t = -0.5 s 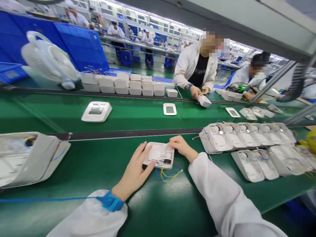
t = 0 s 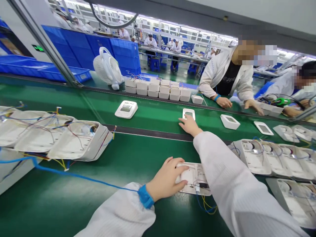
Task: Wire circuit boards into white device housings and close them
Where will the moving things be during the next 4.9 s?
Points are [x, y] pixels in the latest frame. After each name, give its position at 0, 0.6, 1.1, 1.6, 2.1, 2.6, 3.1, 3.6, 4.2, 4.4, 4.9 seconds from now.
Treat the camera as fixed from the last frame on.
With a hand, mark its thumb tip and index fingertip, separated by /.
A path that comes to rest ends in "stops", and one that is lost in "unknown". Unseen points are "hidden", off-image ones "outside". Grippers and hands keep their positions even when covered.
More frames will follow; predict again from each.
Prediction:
white housing with wires: [194, 179] [201, 188] stops
white display cover with circuit board: [189, 115] [185, 129] [186, 168] [184, 172] [193, 172] [194, 173] [196, 175] [198, 176] [197, 175] [197, 175] [197, 178]
left hand: [186, 183]/[190, 170] [182, 168]/[185, 163] [173, 163]/[186, 158] [177, 175]/[181, 161] [180, 180]/[186, 163] [181, 182]/[184, 166] [181, 187]/[184, 170] [183, 186]/[187, 174] [184, 183]/[188, 174] [184, 183]/[187, 176] [183, 183]/[189, 168]
right hand: [179, 124]/[179, 120] [192, 132]/[193, 124] [225, 200]/[227, 215] [194, 163]/[187, 165] [192, 166]/[192, 165] [189, 170]/[191, 179] [190, 172]/[193, 183] [191, 172]/[194, 183] [192, 171]/[191, 175] [192, 170]/[192, 175] [192, 171]/[191, 156]

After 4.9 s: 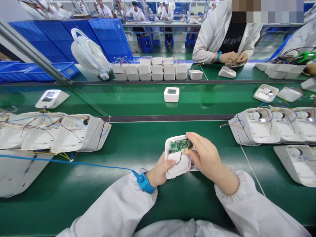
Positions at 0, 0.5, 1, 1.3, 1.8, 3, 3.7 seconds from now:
white display cover with circuit board: [178, 155] [180, 152] [182, 147] [173, 147] [174, 149] [180, 150] [178, 147]
left hand: [178, 161]/[185, 147] [171, 154]/[183, 145] [188, 165]/[180, 133] [177, 165]/[176, 136] [177, 172]/[177, 139] [182, 171]/[184, 139] [180, 168]/[182, 139]
right hand: [187, 149]/[185, 134] [187, 148]/[189, 140] [186, 154]/[183, 144] [188, 153]/[189, 153] [184, 152]/[183, 153] [182, 151]/[182, 154] [186, 169]/[191, 172]

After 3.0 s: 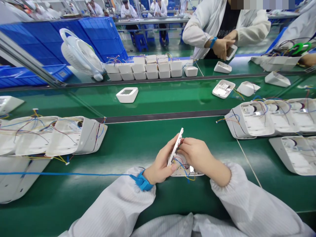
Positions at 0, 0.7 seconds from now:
right hand: [178, 148]/[179, 151] [182, 166]/[187, 168]

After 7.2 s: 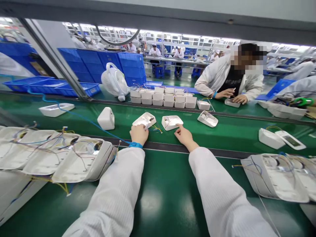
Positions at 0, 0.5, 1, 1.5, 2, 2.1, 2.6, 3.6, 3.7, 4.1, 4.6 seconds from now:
white housing with wires: [145, 120] [149, 149] outside [2, 232] [13, 222] [8, 229] [27, 221] stops
white housing with wires: [172, 122] [176, 129] [165, 169] [151, 214] [142, 235] outside outside outside outside outside outside
white housing with wires: [208, 118] [208, 118] [208, 118] [208, 118] [208, 118] [208, 118] [208, 118] [171, 115] [170, 115] [167, 123] [164, 161]
left hand: [147, 129]/[146, 128] [155, 159]/[154, 163] outside [35, 227]/[37, 230] [34, 227]/[36, 228] [30, 235]/[33, 228] outside [23, 231]/outside [23, 231]/outside [23, 231]/outside [36, 224]/outside
right hand: [176, 133]/[175, 126] [177, 133]/[180, 132] [168, 175]/[174, 172] [162, 212]/[163, 209] [160, 223]/[159, 223] [160, 225]/[157, 228] [159, 225]/[151, 218] [170, 127]/[173, 119] [169, 128]/[171, 120] [167, 134]/[167, 130] [157, 190]/[154, 181]

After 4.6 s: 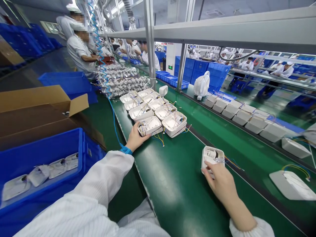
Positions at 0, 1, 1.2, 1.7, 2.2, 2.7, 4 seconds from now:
white housing with wires: [149, 125] [150, 127] [150, 128] [142, 132] [145, 128] [147, 128] hidden
white housing with wires: [213, 159] [205, 183] [204, 183] [205, 183] [204, 183] [204, 183] [154, 132]
left hand: [150, 135]/[141, 122] [150, 136]/[143, 124] [149, 138]/[143, 125] [141, 143]/[133, 129] [145, 137]/[136, 124] [148, 138]/[142, 126] [152, 147]/[154, 127]
right hand: [205, 169]/[205, 163] [213, 166]/[213, 158] [209, 167]/[206, 165] [210, 167]/[206, 166] [210, 167]/[206, 166] [209, 167]/[206, 166] [199, 168]/[197, 164]

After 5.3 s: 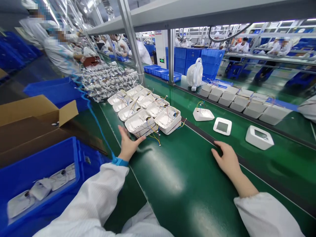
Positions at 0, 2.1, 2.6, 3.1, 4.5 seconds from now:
white display cover with circuit board: [222, 126] hidden [238, 185] [252, 195] [247, 198]
left hand: [144, 135]/[119, 124] [251, 206]/[257, 194] [231, 175]/[250, 186] [237, 187]/[245, 187] [237, 200]/[235, 186]

